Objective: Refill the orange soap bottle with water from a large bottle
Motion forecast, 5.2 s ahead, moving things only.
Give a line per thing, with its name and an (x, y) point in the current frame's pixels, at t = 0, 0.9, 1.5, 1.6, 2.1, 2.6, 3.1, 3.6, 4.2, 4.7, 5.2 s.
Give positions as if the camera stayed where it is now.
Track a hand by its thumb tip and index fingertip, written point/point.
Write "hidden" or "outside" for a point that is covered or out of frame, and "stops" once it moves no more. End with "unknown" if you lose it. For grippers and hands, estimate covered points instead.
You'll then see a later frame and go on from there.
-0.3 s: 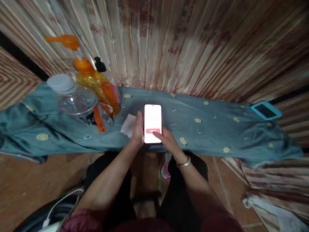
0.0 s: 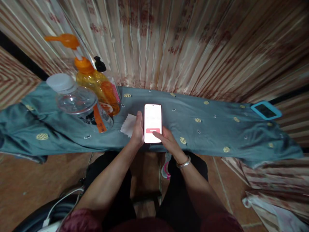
black smartphone: (153, 123) (151, 119) (170, 115) (184, 115) (220, 127) (223, 125) (225, 130) stops
large clear plastic water bottle: (84, 108) (84, 108) (84, 108) (84, 108) (84, 108) (84, 108) (84, 108) (84, 108) (89, 109) (89, 112) (107, 115)
white bottle cap: (61, 82) (61, 82) (61, 82) (61, 82) (61, 82) (61, 82) (61, 82) (61, 82) (77, 86) (60, 87) (92, 96)
left hand: (139, 106)/(155, 110) (138, 106)/(153, 108) (142, 115)/(142, 111) (137, 118)/(136, 111) (128, 122)/(127, 113) (128, 121)/(126, 112) (126, 122)/(122, 116) (124, 131)/(122, 122) (108, 109)/(65, 96) (111, 114)/(87, 101) (123, 121)/(104, 105)
right hand: (150, 131)/(149, 127) (146, 136)/(161, 121) (173, 127)/(175, 121) (185, 127)/(189, 122) (213, 133)/(230, 133) (216, 130)/(235, 130) (158, 124)/(163, 115) (153, 124)/(155, 116) (63, 92)/(83, 79) (55, 95)/(86, 85) (86, 98)/(110, 96)

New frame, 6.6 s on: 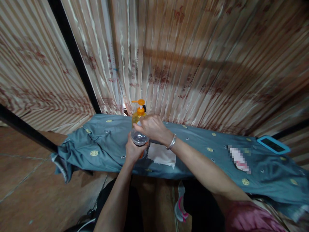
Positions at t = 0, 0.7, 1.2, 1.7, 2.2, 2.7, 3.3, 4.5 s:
white bottle cap: (140, 124) (140, 125) (139, 124) (139, 124) (141, 123) (141, 124) (140, 124) (167, 137)
right hand: (133, 124)/(141, 126) (133, 123)/(140, 122) (132, 126)/(138, 122) (133, 126)/(138, 123) (135, 127)/(139, 123) (137, 127)/(140, 123) (138, 128)/(137, 118) (168, 132)/(165, 131)

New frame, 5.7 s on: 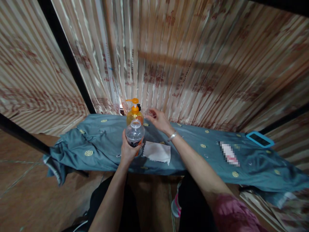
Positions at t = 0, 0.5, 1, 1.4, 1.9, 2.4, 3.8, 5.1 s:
orange soap bottle: (134, 117) (137, 119) (164, 127) (169, 137) (165, 133) stops
orange pump dispenser with tube: (135, 109) (140, 108) (170, 108) (170, 121) (170, 119) (172, 122) stops
left hand: (142, 143)/(125, 128) (143, 144)/(127, 128) (141, 142)/(118, 128) (163, 148)/(151, 128) (166, 143)/(158, 134) (166, 148)/(157, 135) stops
right hand: (146, 117)/(148, 111) (135, 112)/(140, 112) (164, 112)/(167, 113) (161, 124)/(164, 125) (161, 126)/(166, 123) (162, 132)/(167, 124) (163, 133)/(171, 122) (163, 132)/(170, 122)

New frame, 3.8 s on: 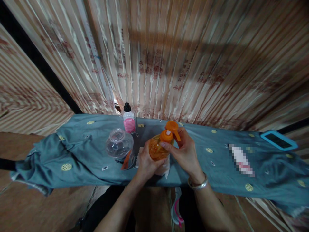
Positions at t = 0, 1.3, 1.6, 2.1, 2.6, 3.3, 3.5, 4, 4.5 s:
orange soap bottle: (158, 148) (159, 148) (159, 148) (159, 148) (159, 148) (160, 145) (161, 144) stops
orange pump dispenser with tube: (167, 135) (168, 135) (168, 135) (168, 136) (168, 135) (169, 129) (167, 129) (169, 129) hidden
left hand: (164, 158)/(155, 140) (165, 158)/(155, 140) (165, 158)/(155, 140) (165, 158)/(155, 140) (166, 157)/(154, 138) (167, 153)/(155, 135) (166, 151)/(155, 134) (167, 150)/(156, 135) (164, 158)/(148, 132)
right hand: (158, 144)/(169, 130) (157, 144)/(167, 130) (160, 145)/(163, 130) (159, 147)/(165, 127) (159, 147)/(166, 130) (159, 137)/(169, 126) (162, 135)/(164, 129) (157, 138)/(166, 126) unknown

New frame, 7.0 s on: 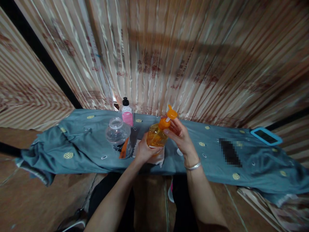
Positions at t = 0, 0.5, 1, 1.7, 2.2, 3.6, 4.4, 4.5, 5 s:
large clear plastic water bottle: (120, 137) (120, 137) (120, 137) (120, 137) (120, 137) (120, 134) (158, 198) (172, 209) (184, 193)
orange soap bottle: (157, 137) (160, 136) (159, 136) (159, 138) (156, 138) (156, 144) stops
orange pump dispenser with tube: (165, 123) (186, 116) (187, 105) (217, 109) outside (204, 151) stops
left hand: (161, 147)/(153, 134) (162, 148)/(155, 134) (161, 147)/(154, 134) (162, 146)/(155, 135) (159, 145)/(151, 134) (132, 141)/(113, 129) (165, 209)/(159, 183) (177, 223)/(170, 188) (156, 164)/(142, 134)
right hand: (158, 136)/(165, 118) (182, 119)/(184, 113) (172, 117)/(188, 103) (212, 111)/(211, 110) outside (174, 177)/(177, 163) (176, 193)/(157, 187) (183, 199)/(162, 197) (195, 202)/(172, 189)

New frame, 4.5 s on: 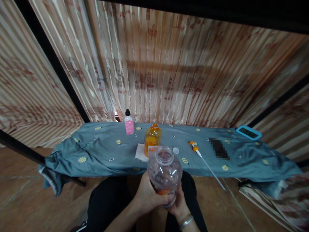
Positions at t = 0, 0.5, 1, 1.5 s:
large clear plastic water bottle: (165, 175) (174, 169) (175, 160) (167, 158)
left hand: (173, 195)/(167, 173) (154, 153)/(143, 135) (157, 146)/(149, 134) (157, 147)/(149, 136)
right hand: (176, 178)/(161, 183) (186, 181)/(170, 178) (187, 175)/(173, 172) (180, 172)/(171, 172)

